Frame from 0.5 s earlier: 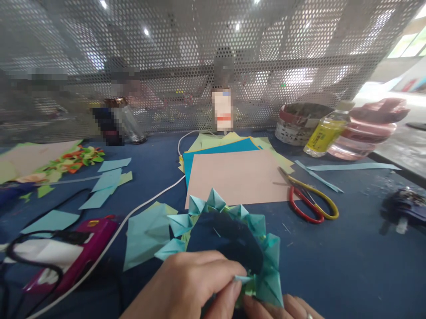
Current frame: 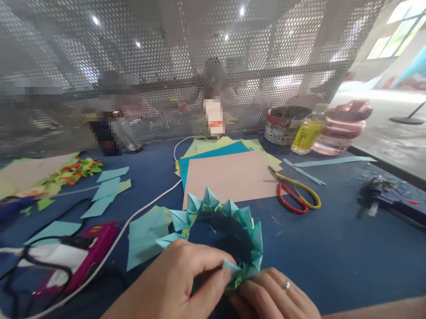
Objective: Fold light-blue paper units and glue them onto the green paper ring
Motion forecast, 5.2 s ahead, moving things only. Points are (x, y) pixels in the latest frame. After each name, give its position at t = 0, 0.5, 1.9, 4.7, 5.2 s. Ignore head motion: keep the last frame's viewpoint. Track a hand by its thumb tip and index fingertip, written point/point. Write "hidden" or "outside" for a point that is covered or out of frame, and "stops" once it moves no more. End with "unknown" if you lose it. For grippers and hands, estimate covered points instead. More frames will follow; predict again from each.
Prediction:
left hand: (225, 269)/(241, 271) (225, 270)/(239, 273) (235, 271)/(239, 258) (158, 277)/(162, 238) (174, 274)/(184, 226)

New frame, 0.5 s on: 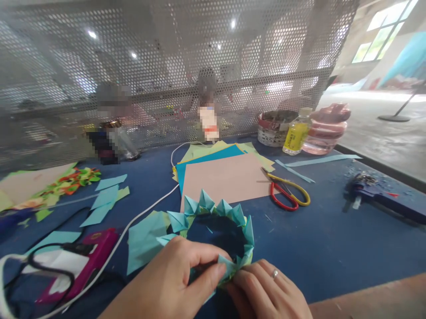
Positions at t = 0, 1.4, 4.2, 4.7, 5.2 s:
green paper ring with light-blue spikes: (212, 238) (211, 238) (209, 247) (212, 246) (210, 184)
left hand: (219, 263)/(233, 266) (228, 263)/(233, 253) (157, 273)/(160, 239) (171, 267)/(181, 226) (188, 194)/(193, 181)
right hand: (233, 281)/(232, 284) (239, 272)/(232, 280) (257, 252)/(249, 222) (245, 252)/(233, 213) (225, 176)/(221, 168)

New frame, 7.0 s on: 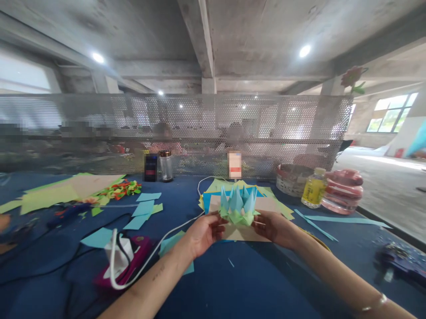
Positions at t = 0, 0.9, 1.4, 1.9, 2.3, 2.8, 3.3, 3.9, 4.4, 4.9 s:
green paper ring with light-blue spikes: (238, 208) (235, 210) (207, 183) (182, 187) stops
pale pink paper sheet: (243, 230) (243, 230) (243, 230) (243, 230) (243, 230) (245, 219) (247, 218) (241, 205) (229, 185) (207, 186)
bright blue paper sheets: (252, 193) (252, 193) (252, 193) (252, 193) (252, 193) (252, 193) (252, 193) (252, 193) (252, 193) (242, 221)
red and yellow scissors: (318, 240) (318, 240) (318, 240) (318, 240) (318, 240) (302, 237) (307, 237) (316, 234) stops
right hand: (253, 207)/(249, 209) (252, 208)/(248, 210) (220, 177)/(218, 179) unknown

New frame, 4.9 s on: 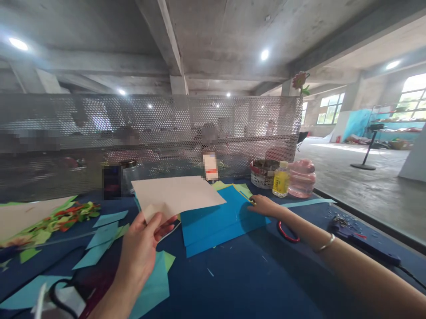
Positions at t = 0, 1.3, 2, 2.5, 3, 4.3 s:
pale pink paper sheet: (177, 195) (174, 206) (198, 212) (191, 210) (175, 215) (212, 244)
bright blue paper sheets: (221, 222) (227, 211) (232, 216) (221, 209) (225, 189) (219, 221)
yellow paper sheet: hidden (212, 217) (211, 194) (210, 196) (210, 218) (228, 197)
left hand: (167, 212)/(165, 204) (171, 212)/(173, 209) (186, 218)/(190, 214) (180, 214)/(184, 210) (174, 212)/(178, 210) (202, 236)/(202, 233)
right hand: (246, 207)/(246, 200) (230, 216)/(227, 207) (233, 235)/(230, 228) (230, 219)/(227, 211) (243, 168)/(243, 167) (241, 234)/(237, 237)

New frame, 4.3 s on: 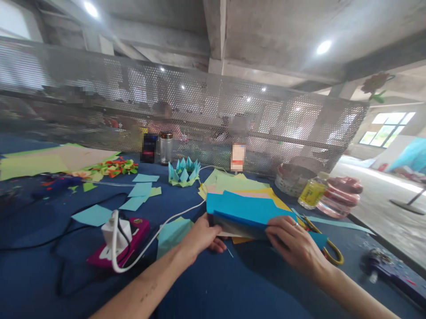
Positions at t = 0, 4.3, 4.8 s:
pale pink paper sheet: (234, 231) (243, 201) (243, 201)
bright blue paper sheets: (253, 213) (255, 244) (258, 245)
right hand: (272, 233)/(266, 234) (291, 317)/(281, 281) outside/(282, 276)

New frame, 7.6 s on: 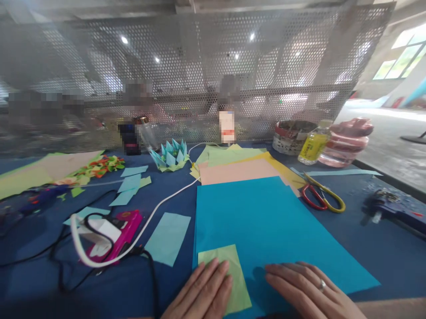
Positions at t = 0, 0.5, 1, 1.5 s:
small green paper square: hidden (222, 290) (218, 289) (213, 291)

